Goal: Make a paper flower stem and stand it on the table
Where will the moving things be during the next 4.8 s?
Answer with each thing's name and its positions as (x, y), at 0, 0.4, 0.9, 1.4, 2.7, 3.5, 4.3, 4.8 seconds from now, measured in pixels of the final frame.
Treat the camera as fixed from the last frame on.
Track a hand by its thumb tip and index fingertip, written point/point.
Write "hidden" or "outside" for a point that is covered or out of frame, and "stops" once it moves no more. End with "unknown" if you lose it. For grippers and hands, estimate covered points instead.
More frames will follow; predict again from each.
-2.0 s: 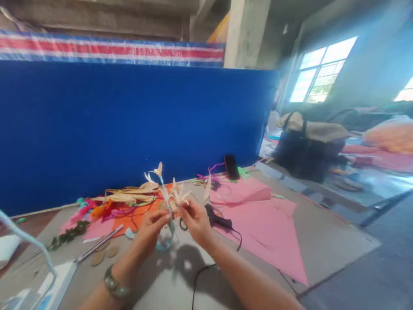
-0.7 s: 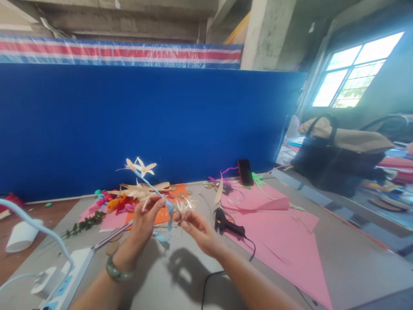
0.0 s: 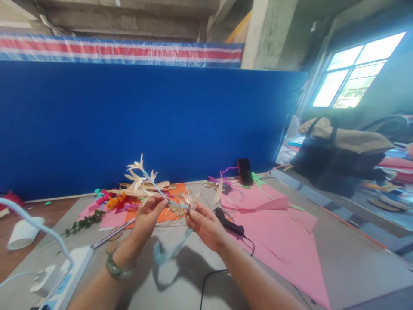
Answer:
cream paper flower stem: (155, 187) (156, 187) (164, 189) (171, 192) (185, 192) (190, 192) stops
light blue tape strip: (165, 256) (172, 249) (175, 247) (182, 246) (179, 244) (181, 245) (180, 245) (186, 241)
left hand: (167, 200)/(166, 201) (168, 204)/(168, 203) (173, 204)/(173, 205) (179, 209)/(182, 209) (187, 219)/(187, 214) (190, 222)/(187, 216) (190, 224)/(187, 218) (191, 222)/(183, 218)
right hand: (191, 211)/(193, 213) (196, 203)/(197, 205) (190, 208)/(191, 209) (186, 212)/(187, 216) (189, 212)/(188, 214) (189, 210)/(193, 214) stops

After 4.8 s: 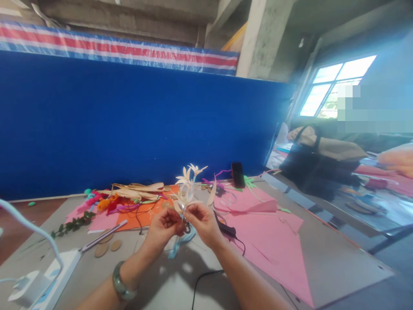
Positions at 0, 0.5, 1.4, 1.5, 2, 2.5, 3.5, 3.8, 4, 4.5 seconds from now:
cream paper flower stem: (187, 194) (186, 193) (190, 195) (190, 195) (187, 197) (187, 197) (171, 191) (170, 193) (176, 201) (174, 204)
light blue tape strip: (179, 243) (182, 243) (186, 242) (186, 242) (187, 243) (188, 244) (196, 248) (190, 250) stops
left hand: (185, 223)/(177, 219) (185, 222)/(183, 224) (186, 227)/(184, 229) (186, 228)/(184, 229) (184, 226)/(182, 231) (184, 223)/(182, 229) (172, 218)/(170, 218) (170, 220)/(167, 222) (173, 229)/(169, 230) (172, 232)/(170, 235)
right hand: (185, 211)/(188, 213) (187, 211)/(189, 213) (188, 213)/(192, 214) (189, 213)/(191, 214) (187, 217)/(190, 217) (186, 220)/(191, 213) (181, 229)/(178, 213) (180, 220)/(176, 212) (176, 224)/(176, 223) (175, 227)/(175, 231)

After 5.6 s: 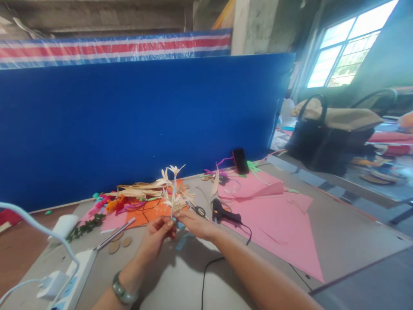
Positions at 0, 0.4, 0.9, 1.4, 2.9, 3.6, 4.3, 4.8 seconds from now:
cream paper flower stem: (174, 195) (173, 195) (177, 196) (176, 195) (160, 186) (153, 185) (166, 193) (162, 200)
light blue tape strip: (183, 240) (182, 241) (180, 242) (178, 241) (188, 227) (187, 226) (176, 245) (174, 243)
left hand: (173, 221)/(171, 228) (171, 221)/(170, 227) (172, 220)/(171, 226) (170, 221)/(170, 225) (156, 214)/(156, 220) (157, 215)/(156, 215) (164, 218)/(165, 216) (163, 225)/(164, 227)
right hand: (175, 214)/(174, 226) (174, 215)/(179, 219) (175, 219)/(176, 219) (172, 218)/(175, 222) (156, 211)/(155, 216) (156, 210)/(155, 216) (162, 219)/(165, 222) (164, 228)/(169, 229)

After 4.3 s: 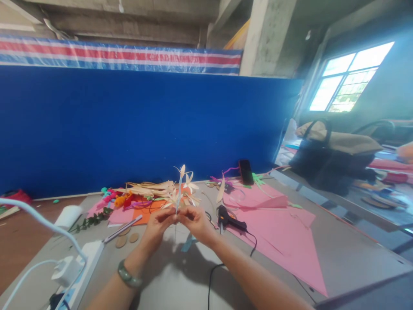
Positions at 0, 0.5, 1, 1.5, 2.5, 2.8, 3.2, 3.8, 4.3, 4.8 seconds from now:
left hand: (177, 216)/(178, 214) (178, 222)/(178, 224) (180, 216)/(177, 217) (183, 211)/(178, 211) (184, 208)/(179, 211) (181, 210)/(180, 211) (182, 210)/(179, 211) (183, 217)/(179, 218) (183, 208)/(179, 212) (184, 212)/(181, 215)
right hand: (176, 217)/(178, 220) (180, 225)/(183, 227) (181, 218)/(185, 220) (182, 212)/(186, 215) (181, 213)/(183, 215) (183, 215)/(181, 216) (182, 213)/(184, 215) (184, 220)/(188, 220) (182, 212)/(185, 214) (184, 215)/(185, 217)

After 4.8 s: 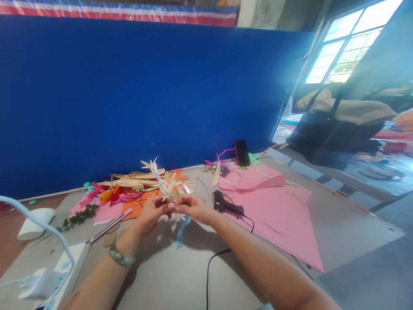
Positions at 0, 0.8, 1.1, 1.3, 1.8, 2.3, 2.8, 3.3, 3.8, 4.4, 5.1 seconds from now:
left hand: (174, 206)/(172, 208) (174, 200)/(171, 204) (175, 202)/(172, 204) (175, 201)/(171, 204) (175, 200)/(172, 205) (173, 197)/(170, 205) (171, 206)/(172, 206) (172, 200)/(168, 204) (174, 199)/(170, 203) (172, 208)/(170, 209) (174, 201)/(171, 207)

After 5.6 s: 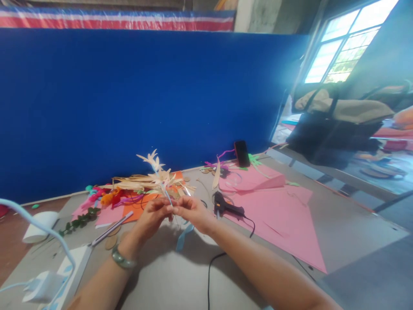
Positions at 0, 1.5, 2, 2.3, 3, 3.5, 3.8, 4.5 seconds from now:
cream paper flower stem: (163, 181) (167, 179) (166, 178) (168, 179) (162, 181) (172, 180) (163, 180) (162, 180)

